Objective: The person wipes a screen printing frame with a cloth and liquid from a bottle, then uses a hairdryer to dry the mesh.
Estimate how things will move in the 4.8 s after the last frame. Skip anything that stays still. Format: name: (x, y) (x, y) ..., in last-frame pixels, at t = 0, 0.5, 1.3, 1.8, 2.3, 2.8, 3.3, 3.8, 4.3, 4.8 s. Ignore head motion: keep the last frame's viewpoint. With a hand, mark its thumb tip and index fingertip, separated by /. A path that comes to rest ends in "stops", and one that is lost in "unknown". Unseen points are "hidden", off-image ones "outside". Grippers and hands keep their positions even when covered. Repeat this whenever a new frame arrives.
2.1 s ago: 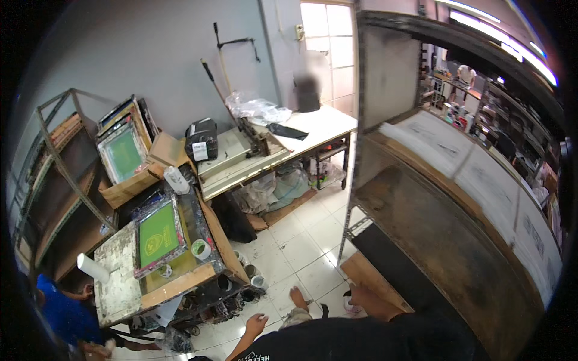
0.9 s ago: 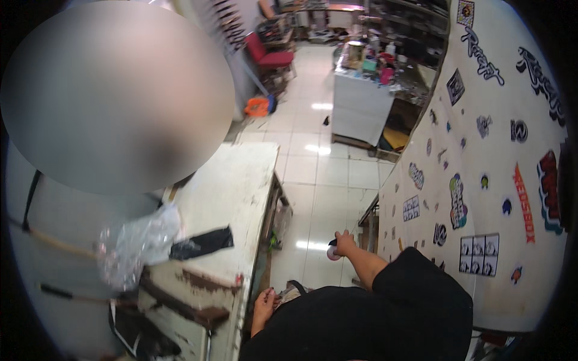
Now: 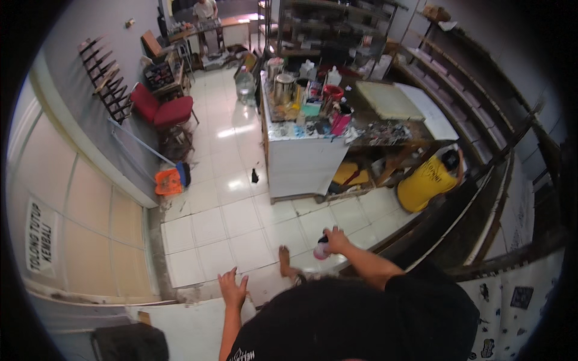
plastic bottle of pink liquid: (322, 250) (248, 169) (221, 75) (241, 51) (272, 42) (303, 42) (330, 50) (350, 51) (368, 60) (383, 79)
small black cloth: (323, 239) (252, 179) (227, 93) (245, 68) (278, 57) (311, 50) (339, 74) (323, 90) stops
small white bottle cap: hidden hidden hidden hidden hidden hidden (334, 50) (355, 52) (374, 61) (380, 83)
left hand: (248, 279)/(237, 271) (206, 248)/(198, 253) (206, 82)/(207, 78) (238, 57)/(246, 50) (267, 51)/(279, 47) (298, 44)/(309, 42) (323, 49)/(336, 50) (343, 50)/(353, 52) (361, 59)/(374, 59) (378, 76)/(388, 82)
right hand: (327, 251)/(327, 235) (252, 170)/(248, 158) (223, 76)/(227, 70) (240, 50)/(247, 46) (269, 37)/(281, 35) (303, 31)/(309, 31) (340, 46)/(344, 49) (332, 61)/(334, 64) (333, 64)/(336, 66) (341, 68)/(344, 69)

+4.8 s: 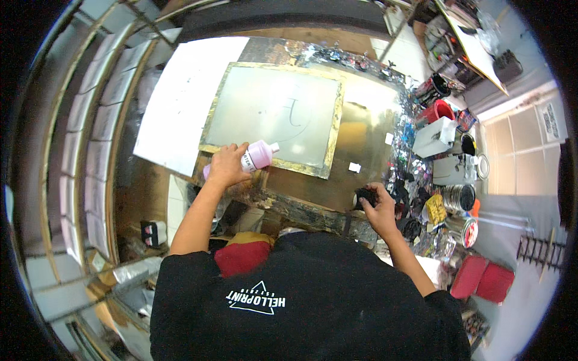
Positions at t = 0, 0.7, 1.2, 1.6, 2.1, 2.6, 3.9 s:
plastic bottle of pink liquid: (246, 160) (257, 144) (269, 164) (290, 164) (310, 169) (309, 174) (278, 140)
small black cloth: (365, 197) (349, 144) (363, 164) (363, 164) (363, 164) (363, 164) (354, 164)
small white bottle cap: (275, 147) (271, 132) (290, 136) (309, 141) (339, 150) hidden (390, 158)
left hand: (249, 176)/(244, 144) (258, 163)/(250, 127) (274, 187)/(270, 145) (291, 188)/(291, 148) (305, 192)/(311, 152) (304, 194)/(308, 155) (278, 160)/(272, 128)
right hand: (363, 200)/(368, 188) (314, 138)/(328, 131) (271, 156)/(271, 149) (307, 166)/(318, 155) (335, 169)/(343, 149) (336, 181)/(342, 168) (358, 166)/(358, 161)

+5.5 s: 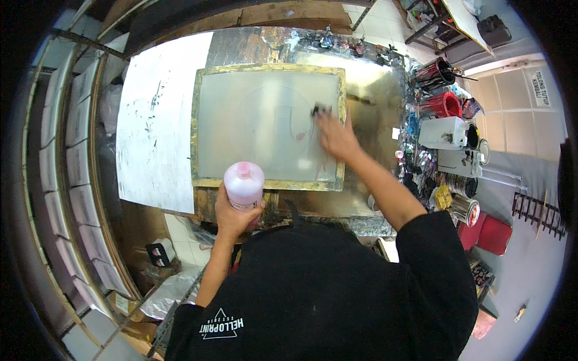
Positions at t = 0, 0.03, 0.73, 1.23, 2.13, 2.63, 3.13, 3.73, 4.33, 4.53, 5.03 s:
plastic bottle of pink liquid: (244, 188) (244, 186) (247, 167) (255, 170) (233, 148) (185, 192) (177, 201) (178, 195) (170, 208) (173, 203) (188, 168)
small black cloth: (320, 112) (324, 96) (328, 76) (327, 116) (320, 93) (320, 87) (329, 113) (240, 129) (206, 94) (291, 76) (216, 83)
left hand: (264, 204)/(235, 180) (263, 203)/(235, 179) (262, 186)/(237, 157) (261, 189)/(244, 160) (238, 166)/(220, 141) (200, 199)/(174, 185) (192, 202)/(166, 194) (191, 198)/(167, 189) (183, 206)/(160, 201) (187, 203)/(163, 195) (194, 181)/(176, 160)
right hand: (322, 136)/(319, 116) (324, 123)/(322, 104) (322, 100)/(324, 84) (310, 150)/(320, 126) (301, 115)/(310, 97) (287, 111)/(301, 92) (292, 137)/(309, 117) (235, 158)/(242, 134) (196, 116)/(207, 95) (264, 90)/(284, 74) (212, 109)/(212, 91)

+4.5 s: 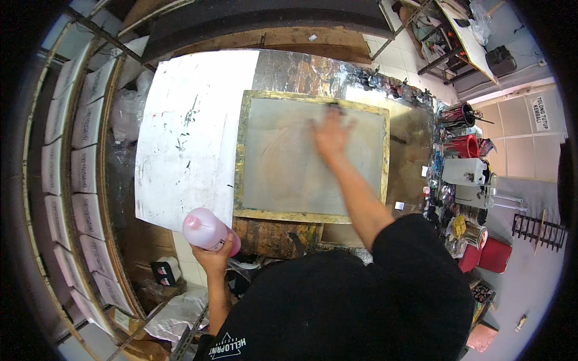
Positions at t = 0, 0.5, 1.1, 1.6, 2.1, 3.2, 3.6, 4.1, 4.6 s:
plastic bottle of pink liquid: (209, 232) (230, 197) (249, 210) (246, 202) (196, 236) (207, 238) stops
small black cloth: (334, 109) (258, 106) (341, 176) (304, 112) (268, 108) (353, 197) (251, 193) (299, 190) (343, 161)
left hand: (231, 235)/(200, 224) (241, 213)/(219, 188) (259, 219)/(236, 204) (261, 211)/(234, 194) (218, 235)/(187, 230) (225, 226)/(204, 226) (222, 224)/(203, 222) (242, 242)/(232, 243) (256, 223)/(240, 218)
right hand: (313, 122)/(332, 108) (257, 135)/(257, 115) (330, 201)/(340, 179) (299, 141)/(299, 120) (267, 140)/(266, 118) (335, 228)/(343, 204) (257, 229)/(253, 203) (296, 224)/(299, 199) (325, 188)/(337, 166)

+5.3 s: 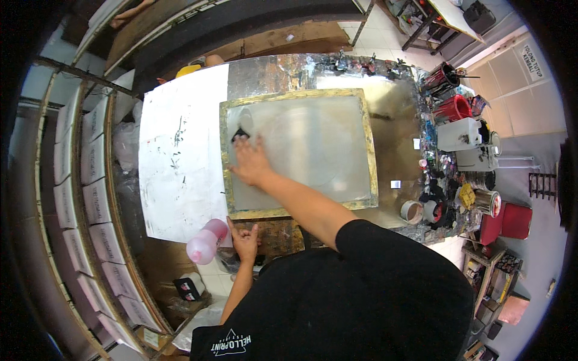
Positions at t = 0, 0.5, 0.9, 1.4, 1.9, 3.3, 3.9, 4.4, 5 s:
small black cloth: (240, 135) (361, 100) (229, 105) (279, 191) (359, 99) (252, 187) (259, 141) (240, 134) (253, 199)
right hand: (231, 161)/(241, 137) (333, 108)/(355, 98) (217, 131)/(228, 110) (285, 226)/(282, 201) (338, 117)/(355, 102) (260, 221)/(254, 196) (260, 165)/(267, 140) (246, 160)/(243, 136) (266, 227)/(257, 205)

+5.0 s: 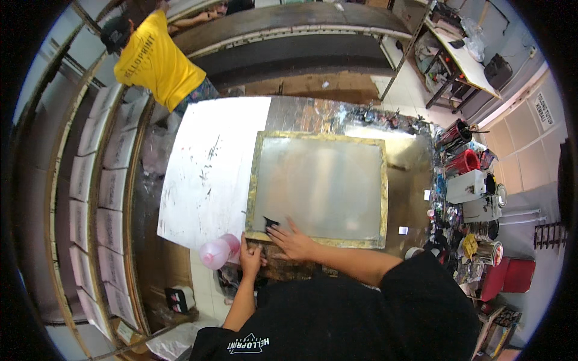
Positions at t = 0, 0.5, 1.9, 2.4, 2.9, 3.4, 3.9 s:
small black cloth: (270, 224) (375, 233) (450, 141) (434, 154) (423, 190) (431, 169) (394, 157)
screen printing frame: (317, 188) (317, 188) (342, 141) (337, 152) (347, 191) (361, 169) (369, 171)
left hand: (260, 247)/(242, 233) (258, 244)/(239, 232) (258, 172)/(235, 157) (267, 180)/(250, 171) (286, 185)/(276, 182) (307, 156)/(296, 156) (314, 161)/(303, 160)
right hand: (276, 253)/(272, 230) (378, 247)/(375, 238) (450, 142)/(452, 139) (438, 157)/(440, 155) (428, 191)/(431, 189) (433, 167)/(436, 166) (395, 164)/(396, 158)

